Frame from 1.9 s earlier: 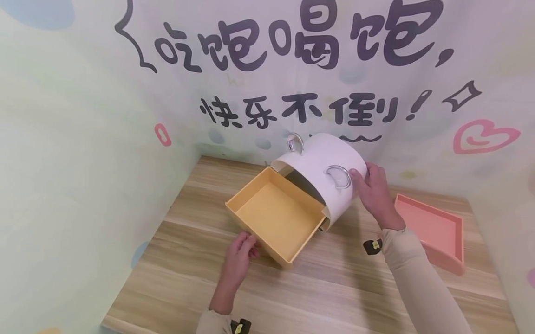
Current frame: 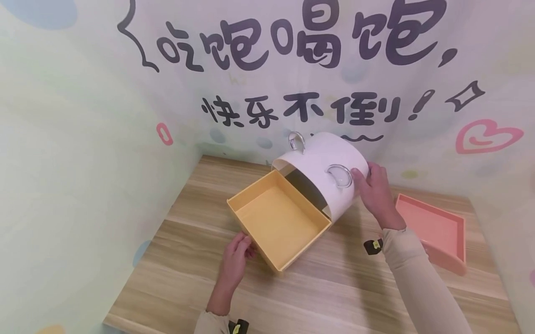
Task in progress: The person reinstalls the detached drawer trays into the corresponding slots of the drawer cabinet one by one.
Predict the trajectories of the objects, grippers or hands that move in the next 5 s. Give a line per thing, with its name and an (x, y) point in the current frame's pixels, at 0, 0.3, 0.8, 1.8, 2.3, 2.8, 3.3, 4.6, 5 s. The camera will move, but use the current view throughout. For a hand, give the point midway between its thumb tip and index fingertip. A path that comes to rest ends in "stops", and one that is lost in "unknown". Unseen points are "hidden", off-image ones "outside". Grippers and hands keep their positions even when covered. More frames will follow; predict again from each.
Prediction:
left hand: (252, 242) (252, 240) (251, 238) (252, 237) (252, 237) (253, 234) (252, 236) (252, 230) (253, 230)
right hand: (356, 166) (355, 166) (356, 166) (354, 167) (355, 167) (355, 167) (355, 167) (353, 159) (342, 163)

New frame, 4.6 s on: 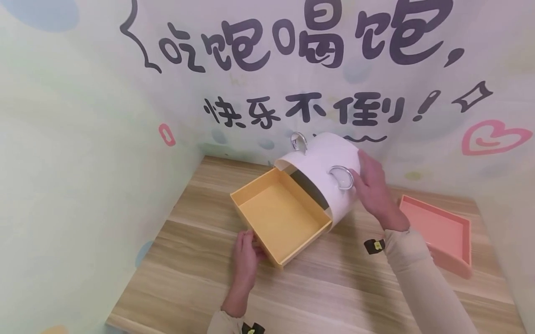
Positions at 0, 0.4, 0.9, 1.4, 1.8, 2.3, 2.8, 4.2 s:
right hand: (356, 160) (344, 164) (342, 167) (342, 167) (341, 167) stops

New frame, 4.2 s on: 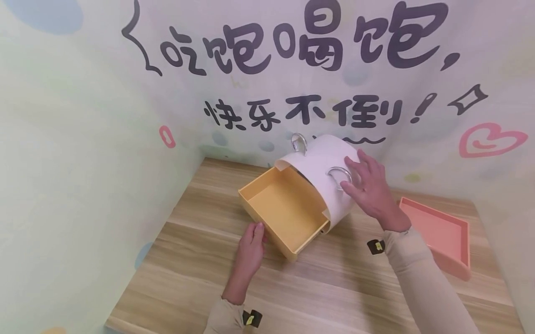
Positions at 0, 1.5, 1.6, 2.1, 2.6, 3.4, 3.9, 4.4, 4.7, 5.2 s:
left hand: (264, 227) (277, 229) (276, 230) (267, 216) (266, 217) (265, 218) (269, 215) (270, 213) (275, 224) (279, 223)

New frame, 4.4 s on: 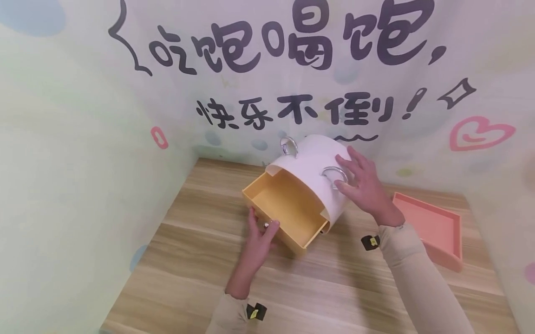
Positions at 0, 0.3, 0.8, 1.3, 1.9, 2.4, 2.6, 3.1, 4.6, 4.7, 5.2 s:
yellow drawer tray: (284, 209) (284, 209) (285, 208) (287, 206) (292, 204) (292, 205) (292, 205) (294, 207) (306, 215) (308, 215) (321, 220)
white drawer cabinet with ears: (313, 174) (313, 175) (312, 174) (312, 174) (309, 181) (308, 180) (308, 181) (307, 182) (308, 183) (308, 183) (313, 186)
left hand: (264, 213) (268, 224) (273, 223) (276, 219) (287, 211) (287, 210) (287, 210) (289, 213) (253, 209) (253, 209) (251, 204)

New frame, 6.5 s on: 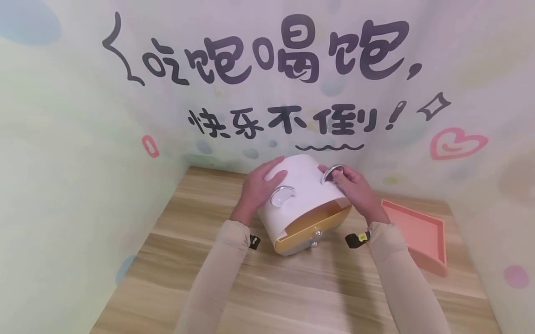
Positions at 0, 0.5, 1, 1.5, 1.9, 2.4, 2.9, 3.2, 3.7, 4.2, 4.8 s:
yellow drawer tray: (313, 226) (314, 226) (318, 221) (320, 218) (320, 216) (320, 214) (321, 213) (321, 212) (322, 212) (314, 235) (314, 235)
pink drawer tray: (417, 234) (417, 234) (412, 231) (413, 233) (411, 233) (410, 233) (410, 234) (415, 235) (418, 228) (403, 207) (383, 201)
right hand: (327, 171) (379, 198) (413, 244) (410, 262) (402, 259) (405, 253) (404, 255) (415, 259) (432, 253) (431, 225) (416, 212)

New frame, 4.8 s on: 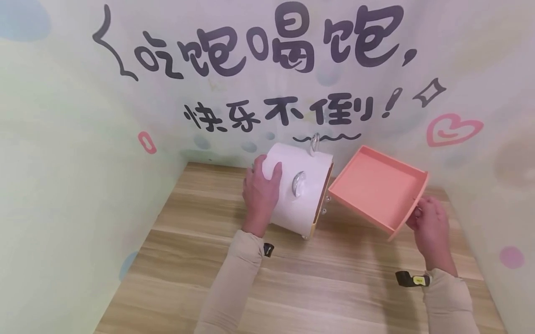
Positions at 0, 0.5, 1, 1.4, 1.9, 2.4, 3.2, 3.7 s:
pink drawer tray: (380, 189) (369, 193) (360, 196) (358, 200) (351, 198) (343, 196) (335, 193) (329, 191)
right hand: (414, 200) (403, 202) (393, 203) (392, 203) (381, 201) (366, 198) (346, 190) (334, 186)

